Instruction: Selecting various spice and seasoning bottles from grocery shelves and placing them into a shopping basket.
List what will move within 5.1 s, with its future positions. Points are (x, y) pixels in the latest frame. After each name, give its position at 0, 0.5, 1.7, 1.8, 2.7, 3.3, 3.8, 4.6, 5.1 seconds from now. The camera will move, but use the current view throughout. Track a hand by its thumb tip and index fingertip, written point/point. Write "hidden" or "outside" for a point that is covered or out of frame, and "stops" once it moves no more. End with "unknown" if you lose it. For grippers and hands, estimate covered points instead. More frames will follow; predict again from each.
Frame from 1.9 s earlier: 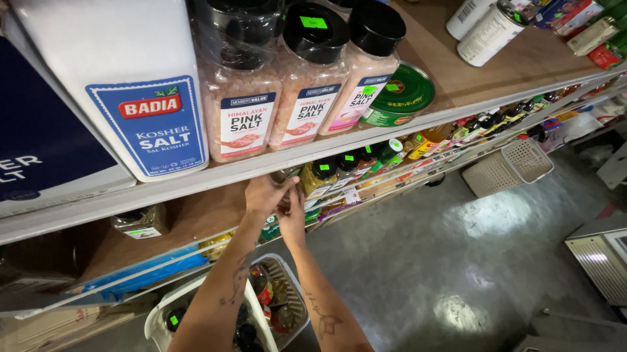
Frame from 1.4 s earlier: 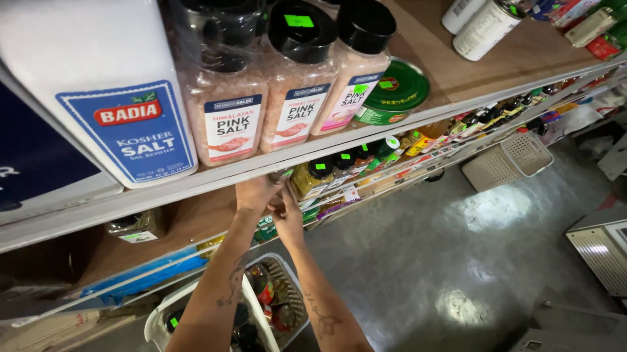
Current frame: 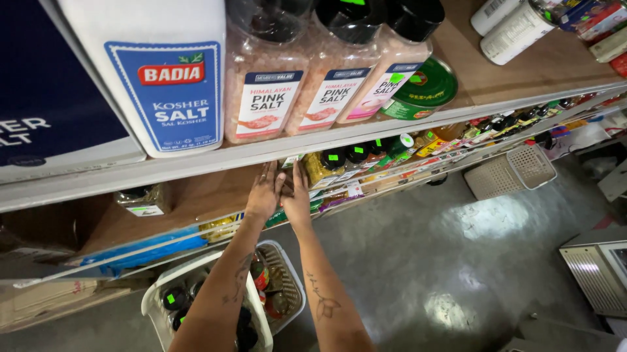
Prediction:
dried herb bottle with black cap: (288, 164) (297, 137) stops
green herb bottle with leaf label: hidden (190, 317) (206, 311) (207, 308) (222, 316) (225, 317) (235, 302) (236, 308) (237, 319)
pale green herb bottle with plain black cap: hidden outside outside outside outside outside (226, 346) (222, 348) outside
left hand: (283, 175)/(272, 159) (199, 279)/(201, 259) (184, 313)/(191, 312) (183, 310)/(195, 319) (204, 312)/(210, 321) (206, 317)/(210, 327) (205, 344)/(199, 337) outside/(194, 338) outside/(206, 348)
right hand: (283, 189)/(296, 158) (257, 251)/(258, 236) (235, 292)/(228, 273) (233, 286)/(228, 270) (236, 285)/(238, 291) (235, 290)/(240, 292) (253, 281)/(254, 283) (250, 289)/(253, 290) (248, 299)/(254, 292)

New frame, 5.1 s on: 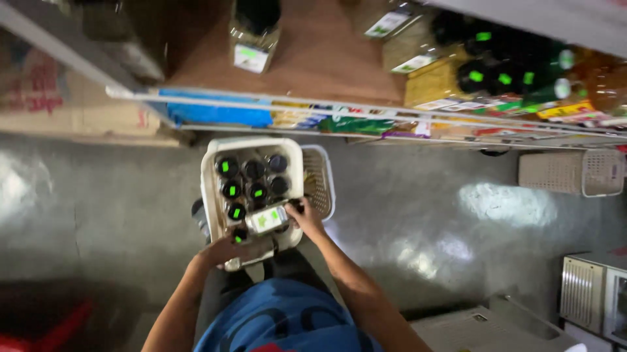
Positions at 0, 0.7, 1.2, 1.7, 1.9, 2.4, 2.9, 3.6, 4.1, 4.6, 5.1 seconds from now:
green herb bottle with leaf label: (271, 217) (383, 60) (386, 48) stops
pale green herb bottle with plain black cap: (253, 250) (334, 202) (353, 152) (404, 137) (438, 136) (404, 101) (387, 100) (393, 78) stops
brown spice bottle with white label: (235, 212) (235, 212) (235, 212) (235, 212) (235, 212) (235, 212) (235, 212) (235, 212) (235, 212) (228, 210) (266, 197)
left hand: (249, 250)/(236, 229) (299, 235)/(323, 178) (314, 176)/(330, 153) (364, 153)/(375, 123) (371, 124)/(369, 98) (356, 91)/(351, 72) (356, 86)/(353, 65) (338, 112)/(343, 89) (223, 216)/(222, 209) (224, 212)/(227, 195) (262, 216)/(267, 174)
right hand: (288, 205)/(293, 199) (381, 53)/(422, 10) (421, 104)/(427, 83) (387, 164)/(414, 135) (400, 152)/(443, 131) (368, 117)/(412, 106) (358, 118)/(399, 103) (354, 138)/(390, 124) (263, 224)/(258, 207) (263, 227)/(258, 213) (262, 224)/(262, 179)

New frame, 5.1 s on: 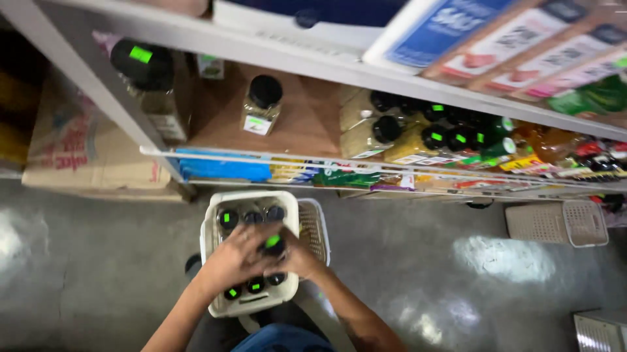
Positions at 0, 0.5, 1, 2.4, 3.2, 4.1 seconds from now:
brown spice bottle with white label: (268, 248) (337, 130) (326, 127) (329, 140) (332, 141) (341, 87)
left hand: (267, 264)/(273, 225) (326, 158)/(312, 110) (306, 139)/(303, 114) (324, 131)/(319, 117) (330, 127)/(319, 113) (261, 218)/(268, 204)
right hand: (265, 274)/(266, 231) (333, 148)/(350, 127) (325, 164)/(343, 138) (326, 149)/(339, 117) (327, 151)/(341, 118) (306, 191)/(305, 181)

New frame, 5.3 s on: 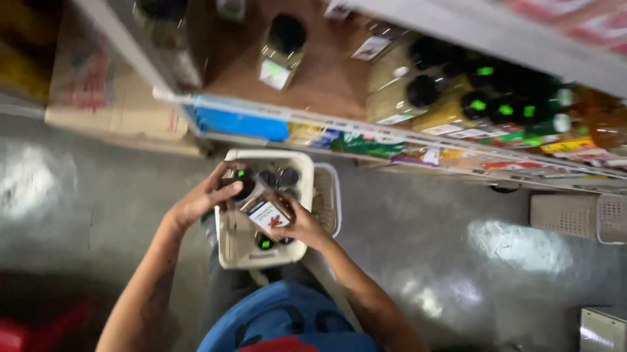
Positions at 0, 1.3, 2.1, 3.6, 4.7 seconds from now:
cinnamon stick bottle: (259, 203) (366, 92) (360, 96) (360, 69) (360, 69)
reddish-brown spice bottle: hidden hidden hidden (261, 222) (245, 225)
left hand: (240, 193)/(243, 174) (344, 113)/(338, 86) (344, 102)/(339, 84) (240, 241)/(236, 207) (241, 239)/(246, 226)
right hand: (272, 237)/(276, 194) (340, 131)/(366, 106) (338, 133)/(365, 102) (277, 234)/(274, 210) (257, 237)/(254, 225)

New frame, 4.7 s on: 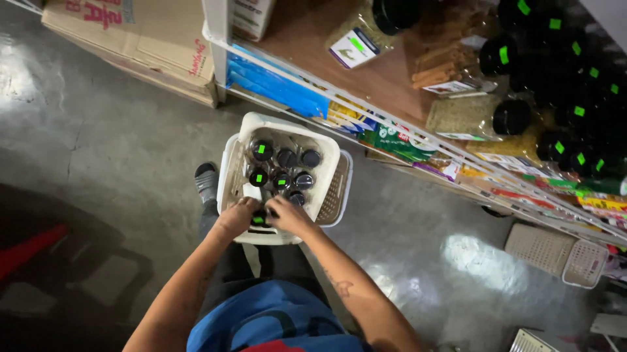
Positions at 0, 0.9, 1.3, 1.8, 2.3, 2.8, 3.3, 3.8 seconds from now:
cinnamon stick bottle: (281, 182) (345, 188) (446, 142) (434, 117) (423, 114) (435, 111) stops
left hand: (249, 212)/(256, 199) (326, 209)/(329, 165) (409, 157)/(408, 108) (399, 138)/(401, 103) (398, 135)/(395, 100) (403, 146)/(409, 98) (393, 151)/(406, 122) (234, 191)/(233, 183)
right hand: (269, 216)/(269, 202) (362, 198)/(368, 169) (444, 167)/(490, 128) (436, 138)/(476, 101) (473, 151)/(508, 136) (457, 156)/(493, 139) (439, 169)/(479, 157) (283, 215)/(278, 203)

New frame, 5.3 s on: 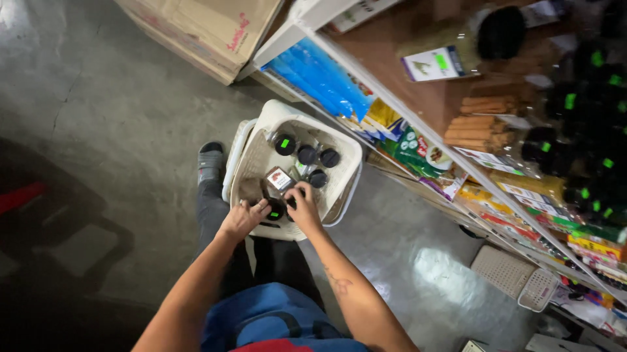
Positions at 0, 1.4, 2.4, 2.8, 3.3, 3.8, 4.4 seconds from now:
dark spice bottle with white label: (283, 185) (475, 124) (614, 168) (614, 168) (614, 168) (614, 168) hidden
reddish-brown spice bottle: (266, 204) (462, 217) (518, 193) (511, 190) (499, 171) (466, 146) (470, 130)
left hand: (255, 215)/(265, 208) (458, 231)/(491, 199) (565, 194)/(594, 154) (496, 239)/(540, 169) (455, 156)/(451, 116) (459, 118)/(448, 95) (450, 156)/(443, 111)
right hand: (288, 206)/(288, 195) (495, 86)/(543, 80) (462, 211)/(548, 150) (456, 200)/(515, 188) (462, 175)/(530, 183) (430, 163)/(494, 166) (445, 151)/(475, 149)

